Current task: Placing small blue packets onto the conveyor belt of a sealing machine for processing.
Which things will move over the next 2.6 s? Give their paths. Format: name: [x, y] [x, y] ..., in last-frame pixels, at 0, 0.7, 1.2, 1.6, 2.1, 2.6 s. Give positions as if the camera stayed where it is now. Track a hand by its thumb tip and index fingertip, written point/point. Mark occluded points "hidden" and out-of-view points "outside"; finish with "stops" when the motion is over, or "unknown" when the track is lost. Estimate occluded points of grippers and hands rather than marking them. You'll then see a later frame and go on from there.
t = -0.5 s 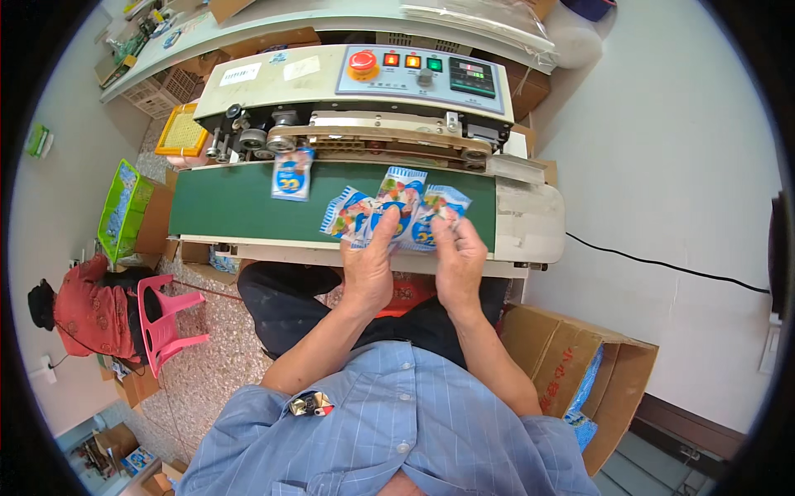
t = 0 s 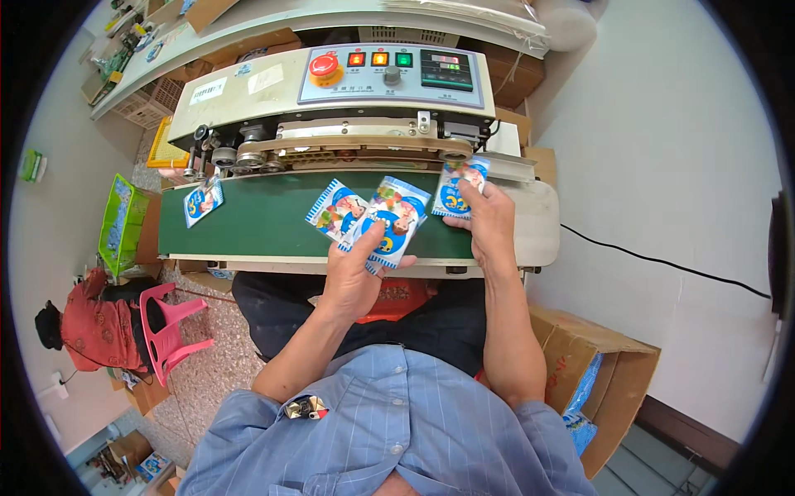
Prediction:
small blue candy packet: [460, 187] [279, 188] [279, 188] [279, 188] hidden hidden
small blue candy packet: [394, 218] [444, 216] [484, 205] [450, 189] [312, 189] [312, 189]
small blue candy packet: hidden [406, 236] [403, 218] [393, 223] [404, 230] [466, 197]
small blue candy packet: [342, 215] [365, 210] [347, 214] [340, 220] [349, 229] [375, 224]
left hand: [378, 224]/[382, 209] [398, 218]/[401, 215] [381, 216]/[386, 210] [373, 222]/[377, 215] [384, 232]/[384, 220] [388, 229]/[398, 228]
right hand: [464, 178]/[457, 183] [465, 206]/[450, 196] [489, 202]/[484, 196] [447, 184]/[446, 179] [426, 229]/[411, 217] [482, 180]/[473, 185]

